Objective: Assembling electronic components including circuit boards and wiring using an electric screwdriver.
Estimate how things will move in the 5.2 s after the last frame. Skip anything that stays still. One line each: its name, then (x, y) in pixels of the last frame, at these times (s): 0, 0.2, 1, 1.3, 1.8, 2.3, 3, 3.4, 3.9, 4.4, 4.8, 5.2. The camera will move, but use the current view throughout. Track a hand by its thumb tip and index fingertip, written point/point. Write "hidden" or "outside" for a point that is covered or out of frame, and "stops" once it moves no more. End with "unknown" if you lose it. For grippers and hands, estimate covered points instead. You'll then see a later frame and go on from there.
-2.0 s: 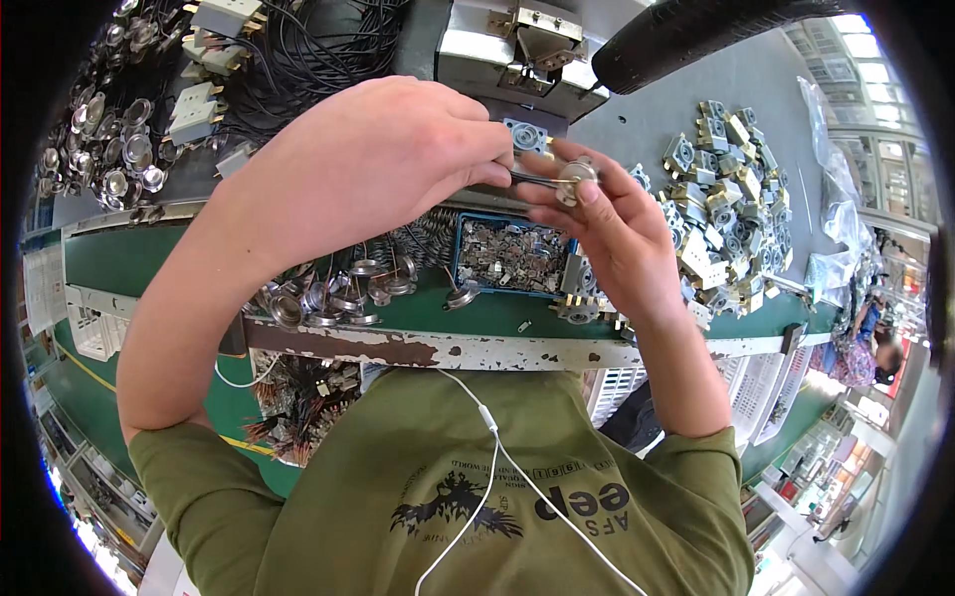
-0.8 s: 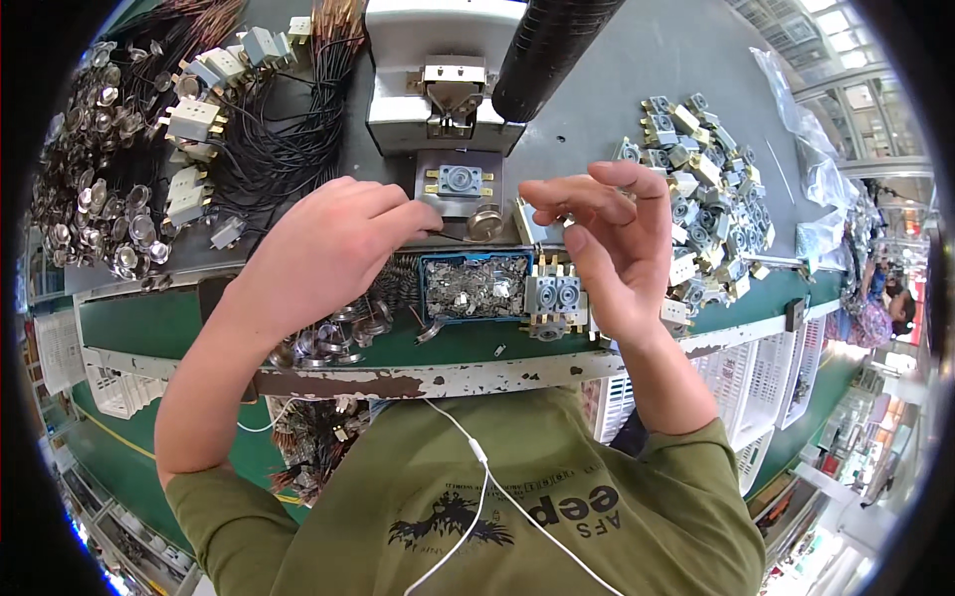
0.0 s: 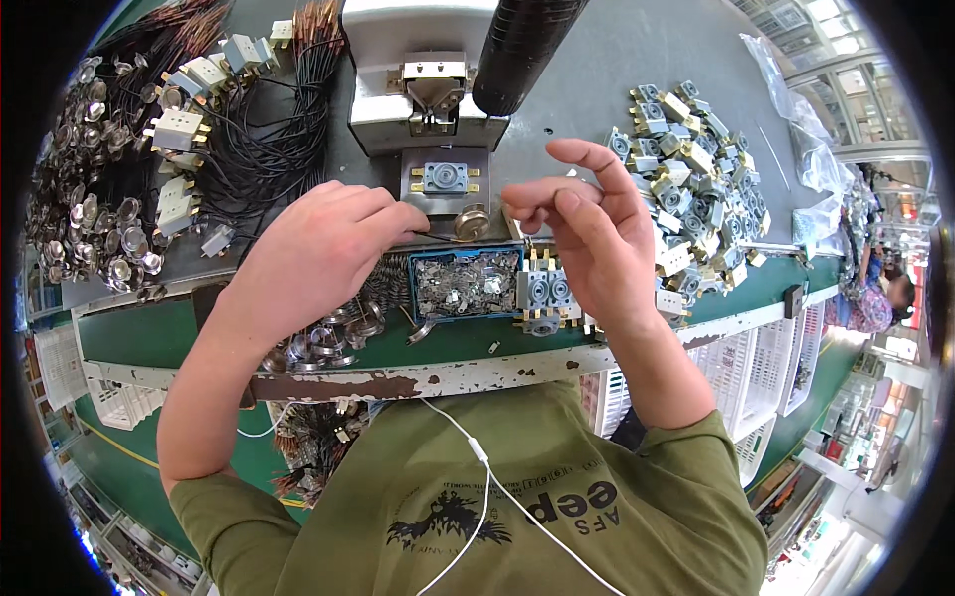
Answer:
black electric screwdriver: (525, 40) (525, 40) (525, 40) (525, 40) (525, 40) (525, 40) (525, 40) (525, 40) (626, 54) outside outside outside
round metal capsule with black lead: (472, 223) (471, 227) (471, 227) (471, 227) (477, 209) (453, 230) (432, 265) (441, 171) (445, 178) (449, 178) stops
right hand: (561, 195)/(544, 141) (548, 202)/(537, 132) (549, 216)/(540, 145) (535, 213)/(539, 152) (478, 221)/(479, 163) (461, 250)/(445, 208) (486, 220)/(473, 150) (754, 24)/outside unknown

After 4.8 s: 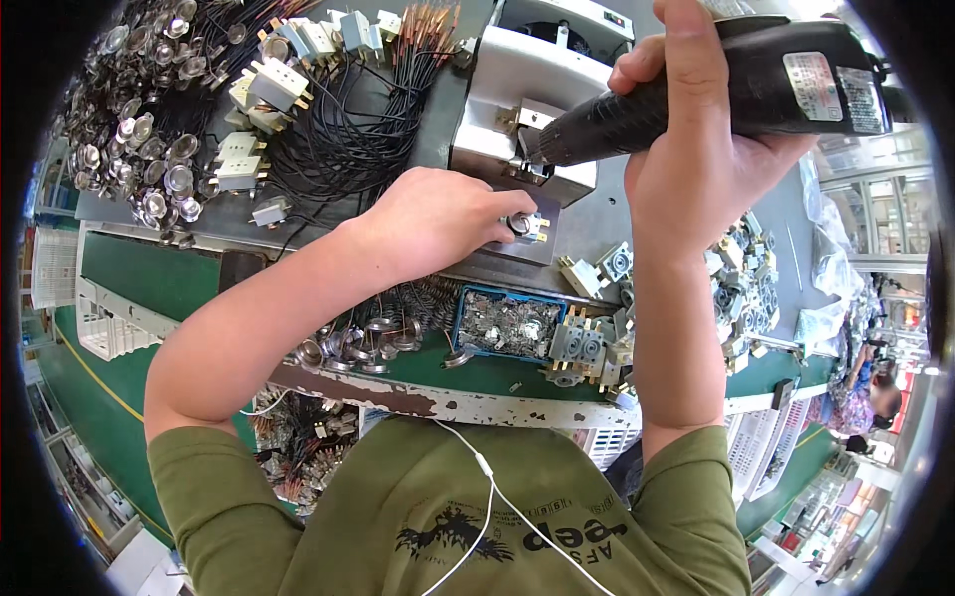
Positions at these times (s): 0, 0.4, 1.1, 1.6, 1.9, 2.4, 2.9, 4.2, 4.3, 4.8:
black electric screwdriver: (724, 92) (720, 93) (714, 122) (724, 149) (698, 134) (702, 141) (691, 143) (731, 128) (730, 126) (712, 107)
left hand: (503, 239)/(515, 209) (503, 241)/(522, 212) (505, 239)/(519, 209) (505, 238)/(517, 206) (501, 234)/(515, 205) (501, 233)/(516, 205) (504, 231)/(518, 205) (488, 328)/(490, 321) (488, 328)/(492, 320) (491, 333)/(496, 325)
right hand: (660, 16)/(681, 26) (649, 13)/(682, 20) (653, 51)/(682, 44) (651, 99)/(662, 101) (668, 104)/(673, 99) (619, 89)/(630, 86) (592, 98)/(618, 80) (756, 54)/(757, 50) (770, 49)/(763, 46) (685, 25)/(691, 28)

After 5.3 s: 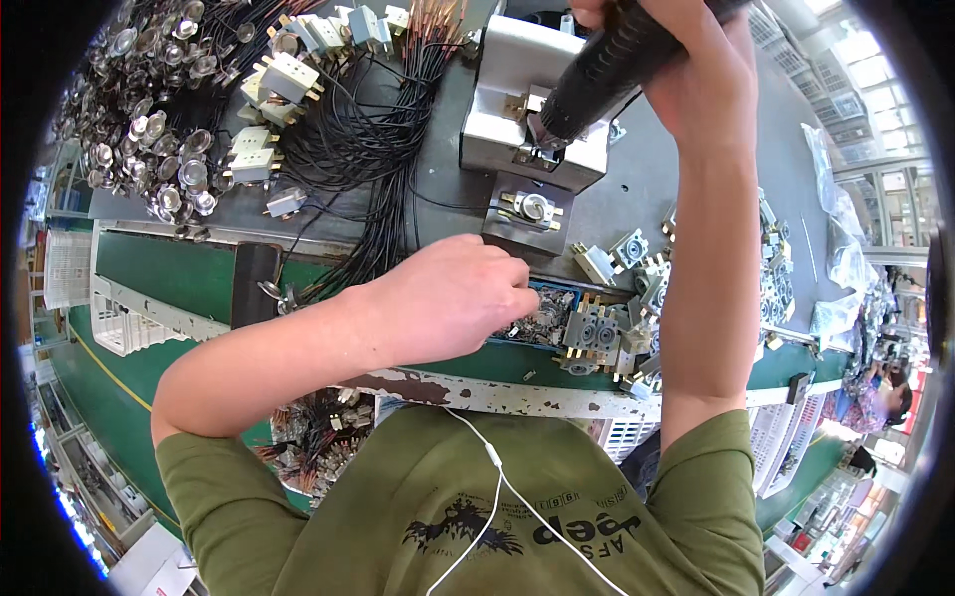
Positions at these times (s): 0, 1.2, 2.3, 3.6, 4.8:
black electric screwdriver: (627, 48) (596, 70) (665, 107) (589, 89) (677, 97)
round metal capsule with black lead: (534, 207) (534, 207) (534, 207) (534, 207) (339, 32)
grey thermostat body with brass terminals: (531, 212) (531, 212) (531, 212) (531, 212) (362, 47)
left hand: (495, 317)/(506, 310) (482, 223)/(482, 214) (491, 222)/(490, 211) (502, 225)/(483, 196) (354, 74)/outside
right hand: outside outside (559, 65)/(624, 30) (490, 75)/outside (590, 280)/(598, 238)

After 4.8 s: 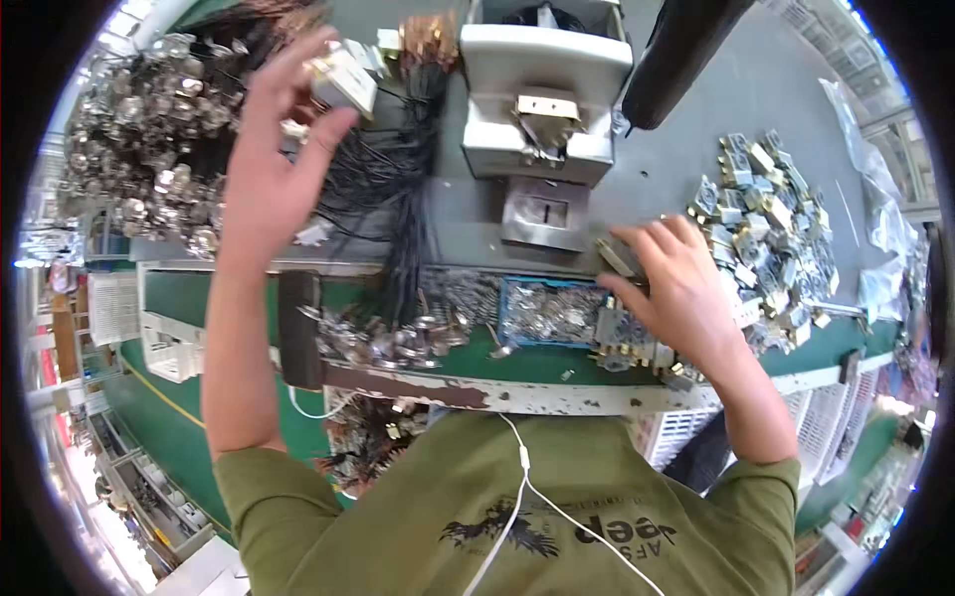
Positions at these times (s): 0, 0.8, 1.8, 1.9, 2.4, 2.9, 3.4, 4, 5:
round metal capsule with black lead: (319, 72) (277, 92) stops
grey thermostat body with brass terminals: (345, 80) (284, 124) stops
grey thermostat body with brass terminals: (619, 256) (606, 239) (538, 208) (537, 208) (549, 210) stops
round metal capsule with black lead: (503, 350) (503, 350) (503, 350) (503, 350) (503, 350) (563, 258) (616, 259) (611, 288) (587, 238)
small metal coil spring: hidden hidden hidden hidden (422, 172) (445, 167) (465, 163) (543, 207) hidden
left hand: (343, 108)/(326, 37) (401, 213)/(405, 184) (474, 247)/(468, 230) (476, 246)/(468, 228) (425, 183)/(419, 167) (504, 277)/(507, 265) (463, 176)/(458, 162) (534, 208)/(533, 198) (502, 227)/(507, 216)
right hand: (618, 274)/(621, 229) (612, 257)/(594, 202) (556, 229)/(545, 205) (555, 229)/(545, 208) (466, 313)/(491, 293) (544, 256)/(548, 242) (588, 258)/(593, 244) (597, 300)/(589, 266) (593, 235)/(571, 203)

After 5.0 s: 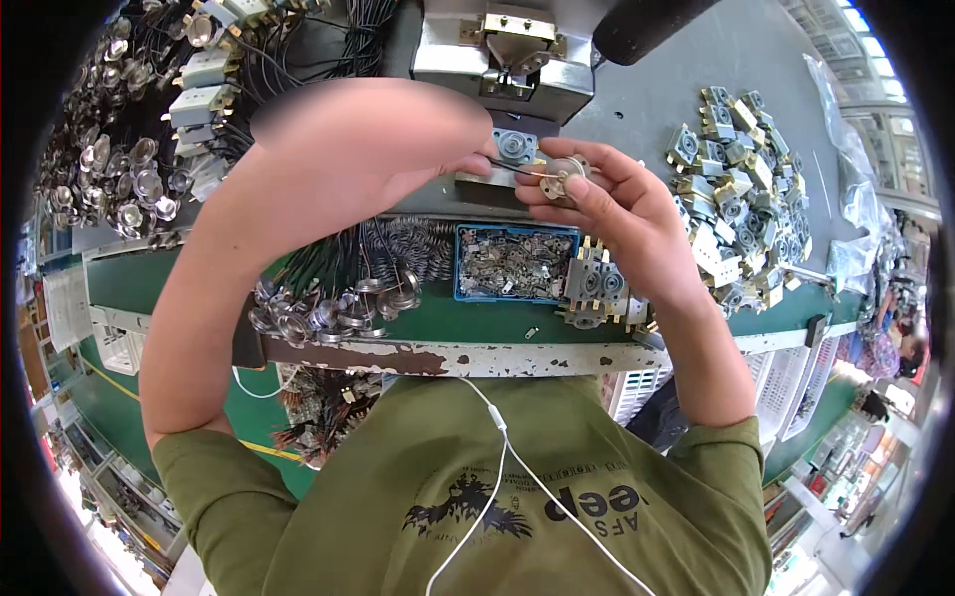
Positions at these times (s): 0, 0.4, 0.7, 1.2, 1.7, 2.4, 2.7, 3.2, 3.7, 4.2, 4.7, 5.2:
black electric screwdriver: (652, 22) (652, 22) (652, 22) (652, 22) (652, 22) (682, 28) (752, 59) outside outside outside outside (713, 33)
round metal capsule with black lead: (564, 179) (596, 142) (537, 194) (518, 206) (496, 220) (506, 148) stops
left hand: (461, 165)/(467, 151) (481, 190)/(490, 172) (460, 190)/(456, 177) (481, 209)/(463, 185) (459, 247)/(491, 216) (484, 163)/(509, 132) (489, 163)/(510, 133) (489, 168)/(517, 135) (491, 168)/(520, 135) (491, 165)/(509, 135) stops
right hand: (567, 177)/(540, 142) (607, 158)/(585, 120) (533, 192)/(511, 167) (527, 222)/(512, 175) (551, 196)/(542, 140) unknown

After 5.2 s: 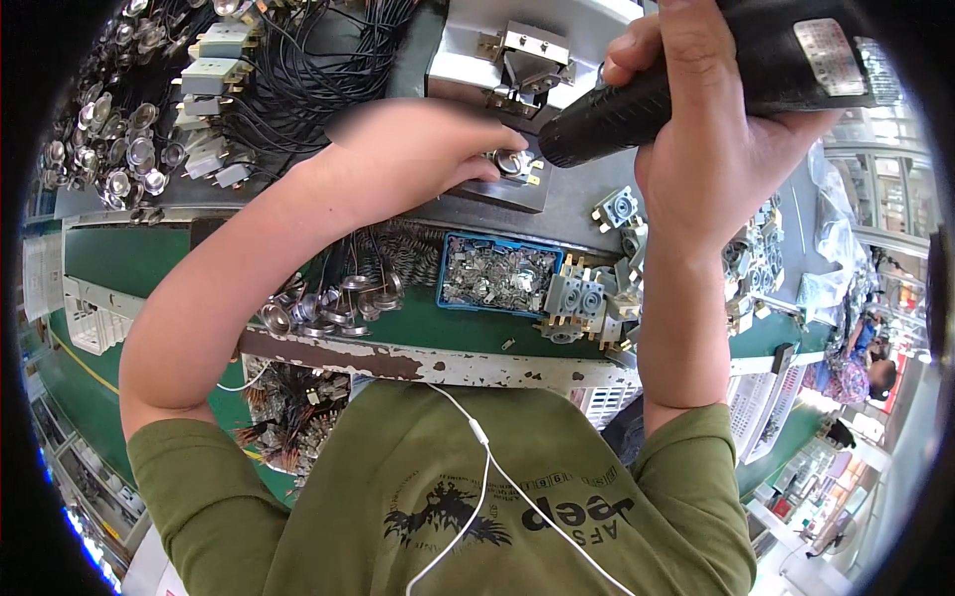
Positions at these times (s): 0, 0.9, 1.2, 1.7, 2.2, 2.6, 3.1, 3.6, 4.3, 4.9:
black electric screwdriver: (716, 74) (691, 85) (657, 89) (741, 146) (757, 46) (734, 28) outside (706, 28) (681, 46) (624, 35)
left hand: (489, 175)/(504, 146) (488, 171)/(511, 145) (474, 173)/(492, 142) (482, 274)/(480, 270) (483, 278)/(497, 267) (481, 275)/(494, 269) (473, 271)/(488, 259) (468, 196)/(472, 188) (460, 175)/(465, 162) (478, 172)/(470, 144)
right hand: outside (613, 5)/outside (662, 12)/outside (826, 50)/(804, 2) unknown

